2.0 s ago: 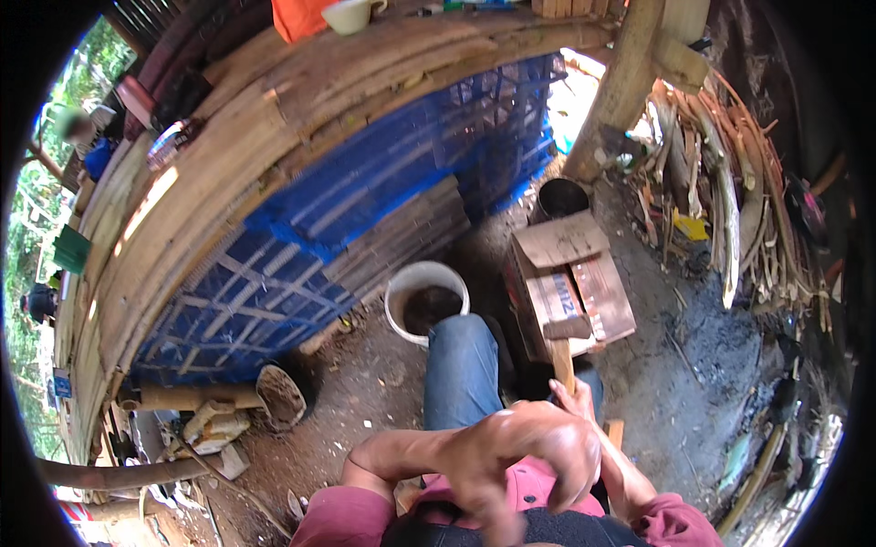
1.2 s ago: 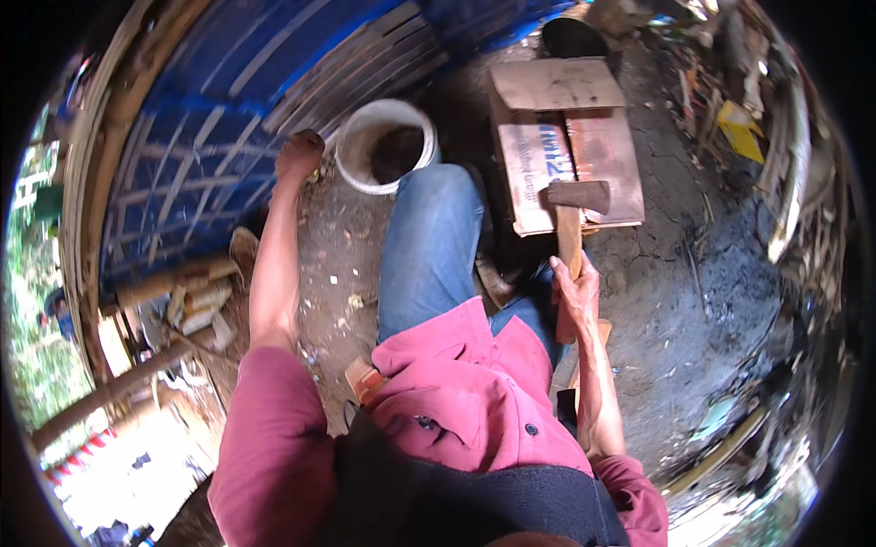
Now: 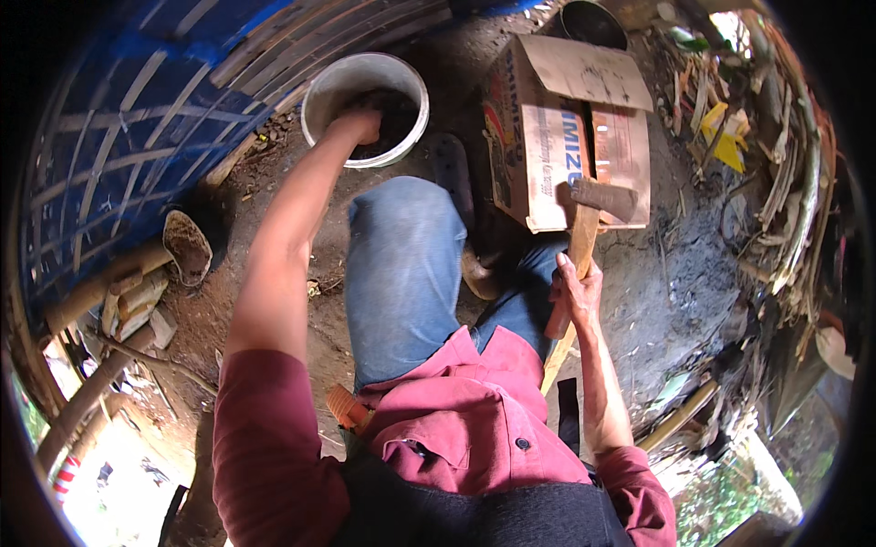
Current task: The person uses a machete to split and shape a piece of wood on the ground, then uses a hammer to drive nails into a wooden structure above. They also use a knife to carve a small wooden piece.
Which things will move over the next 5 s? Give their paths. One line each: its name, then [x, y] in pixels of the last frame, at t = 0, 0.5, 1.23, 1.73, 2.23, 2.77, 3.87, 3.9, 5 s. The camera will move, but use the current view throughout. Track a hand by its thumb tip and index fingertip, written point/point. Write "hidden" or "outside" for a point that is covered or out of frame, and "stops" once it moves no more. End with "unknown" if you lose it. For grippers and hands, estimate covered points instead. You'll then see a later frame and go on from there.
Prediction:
hatchet with wooden handle: [582, 246] [575, 246] [572, 231] outside [632, 77] [576, 122] [578, 112] [580, 114] [572, 109]
left hand: [372, 126]/[376, 113] [352, 123]/[342, 111] unknown
right hand: [559, 254]/[561, 262] [552, 256]/[555, 264] [550, 248]/[553, 240] outside [605, 69]/[602, 66] [559, 129]/[557, 128] [562, 124]/[558, 112] [565, 127]/[560, 115] [557, 120]/[551, 110]

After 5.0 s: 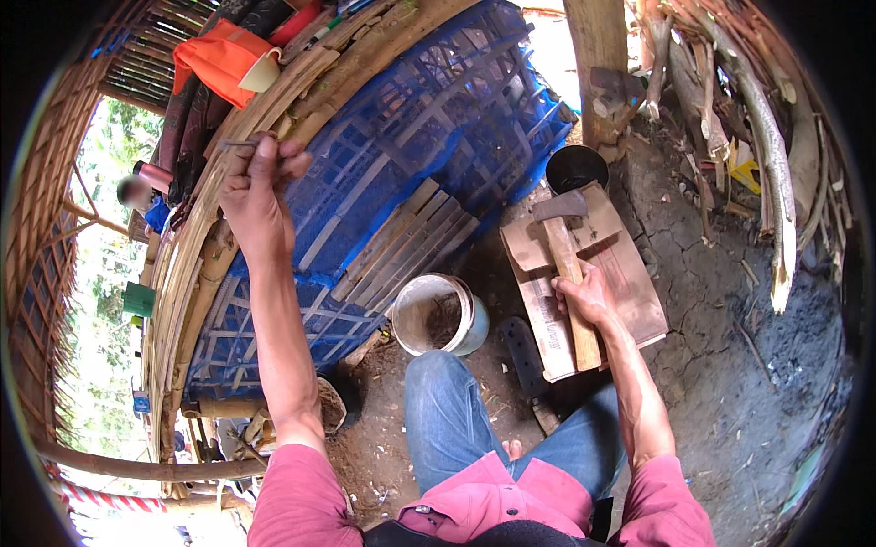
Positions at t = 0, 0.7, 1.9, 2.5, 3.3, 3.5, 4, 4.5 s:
hatchet with wooden handle: [568, 264] [565, 265] [400, 125] [386, 122] [400, 132] [461, 136] [381, 134] [386, 127]
metal nail: [241, 142] [282, 88] hidden hidden hidden hidden hidden hidden
left hand: [267, 146]/[274, 133] [307, 88]/[305, 81] [328, 90]/[322, 79] [330, 88]/[323, 76] [333, 94]/[311, 61] [315, 99]/[281, 53] [315, 113]/[299, 61] [315, 113]/[297, 66]
right hand: [555, 281]/[556, 273] [553, 282]/[552, 271] [398, 158]/[414, 137] [379, 155]/[399, 137] [394, 157]/[407, 110] [444, 198]/[493, 100] [398, 189]/[393, 122] [396, 182]/[398, 117]

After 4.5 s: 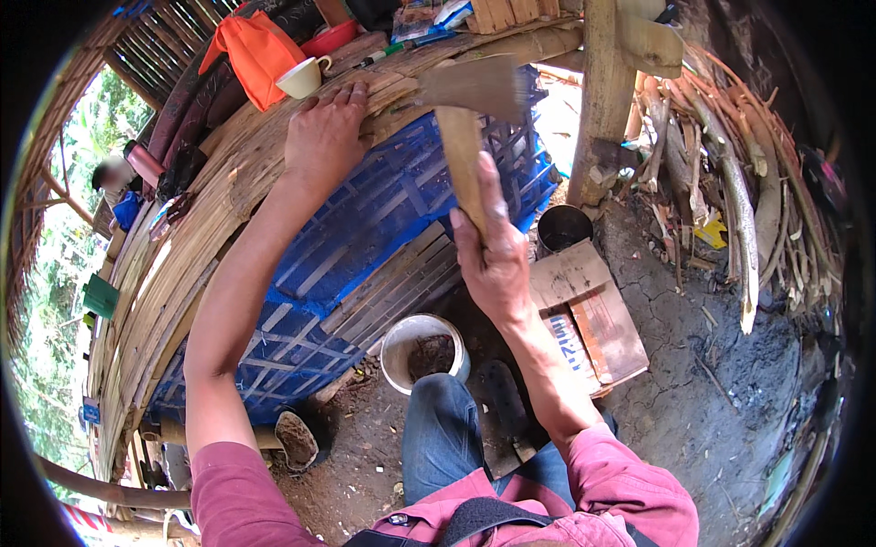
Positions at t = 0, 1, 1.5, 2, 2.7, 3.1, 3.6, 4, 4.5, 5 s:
hatchet with wooden handle: [465, 167] [528, 197] [475, 184] [457, 180] [483, 179] [488, 180] [568, 209] [463, 178] [448, 176] [453, 174]
right hand: [460, 219]/[484, 162] [483, 234]/[525, 196] [461, 231]/[488, 186] [445, 222]/[472, 178] [465, 227]/[500, 176] [456, 222]/[485, 167] [470, 234]/[512, 183] [459, 221]/[487, 167] [442, 219]/[460, 169] [446, 213]/[471, 160]

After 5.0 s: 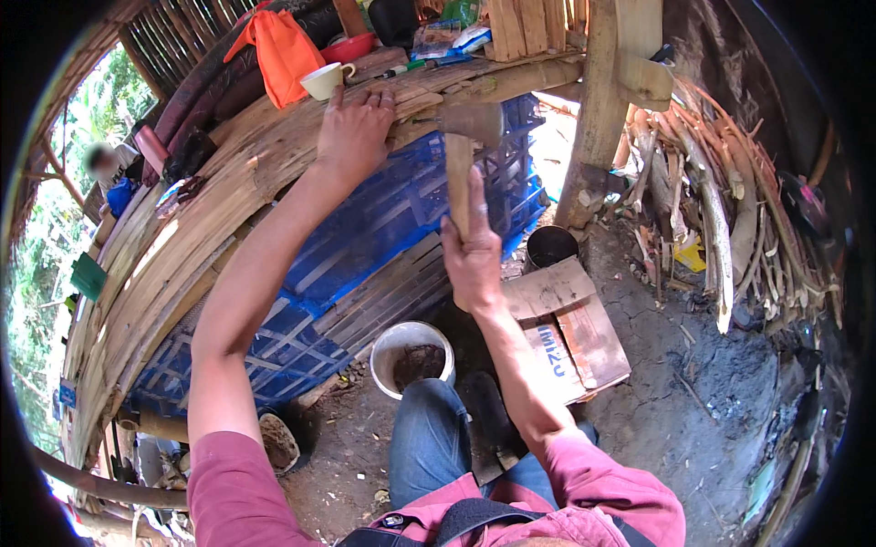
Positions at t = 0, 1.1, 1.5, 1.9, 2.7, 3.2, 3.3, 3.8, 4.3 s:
hatchet with wooden handle: [460, 187] [466, 185] [498, 198] [477, 193] [472, 179] [442, 192] [452, 187] [439, 188] [436, 190]
left hand: [385, 141]/[388, 96] [377, 140]/[377, 97] [384, 142]/[383, 101] [382, 141]/[380, 100] [392, 143]/[380, 90] [334, 133]/[334, 113] [330, 134]/[331, 114] [333, 130]/[332, 114] [336, 133]/[326, 120]
right hand: [449, 223]/[477, 177] [458, 215]/[492, 167] [449, 230]/[478, 180] [461, 225]/[501, 181] [443, 222]/[487, 176] [439, 225]/[479, 184] [439, 223]/[478, 179] [431, 221]/[452, 187] [430, 222]/[459, 179]

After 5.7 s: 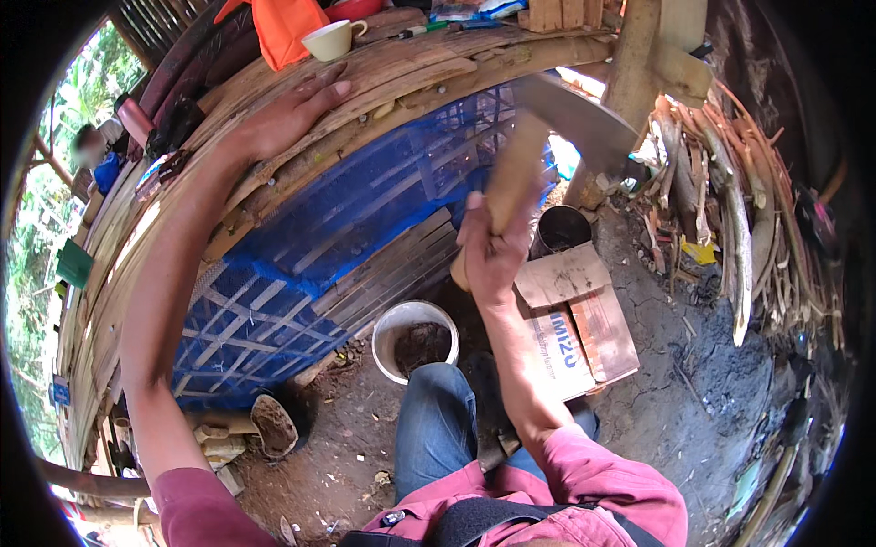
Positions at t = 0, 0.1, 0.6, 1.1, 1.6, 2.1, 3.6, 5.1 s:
hatchet with wooden handle: [517, 171] [468, 165] [454, 189] [473, 217] [425, 155] [272, 143] [581, 346] [596, 365]
long crooked wooden stick: hidden hidden [225, 508] [225, 508] [225, 508] [174, 464] [334, 433] [307, 425]
right hand: [460, 201]/[504, 161] [457, 201]/[502, 165] [446, 212]/[484, 169] [439, 217]/[455, 190] [355, 114]/[408, 71] [223, 133]/[257, 94] [549, 307]/[559, 300] [497, 466]/[506, 436]

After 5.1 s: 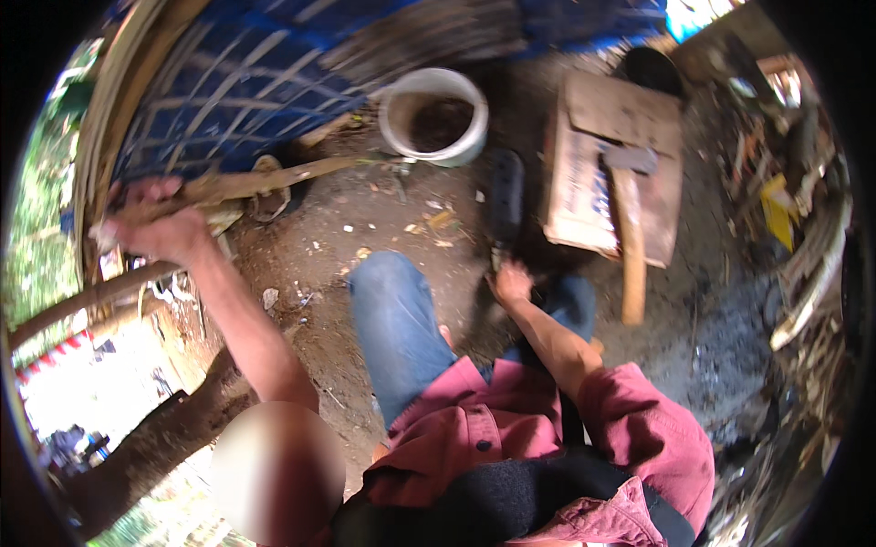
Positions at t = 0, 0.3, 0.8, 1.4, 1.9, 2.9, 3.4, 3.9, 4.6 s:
machete with pale handle: [498, 249] [498, 217] [193, 234] [253, 229] [358, 225] [251, 230] [266, 258] [254, 248] [297, 292]
long crooked wooden stick: [246, 183] [202, 243] [164, 329] [162, 326] [178, 309] [184, 280] [203, 302] [223, 304] [283, 242]
left hand: [100, 235]/[125, 190] [95, 274]/[111, 243] [124, 324]/[139, 284] [128, 316]/[149, 275] [136, 309]/[160, 265] [138, 300]/[152, 287] [130, 294]/[145, 274] [172, 323]/[180, 301] [260, 203]/[267, 208]
right hand: [485, 279]/[507, 251] [494, 271]/[518, 251] [265, 337]/[255, 291] [325, 290]/[323, 246] [420, 281]/[422, 244] [291, 284]/[296, 263] [298, 307]/[299, 296] [260, 307]/[256, 283] [306, 318]/[313, 320]

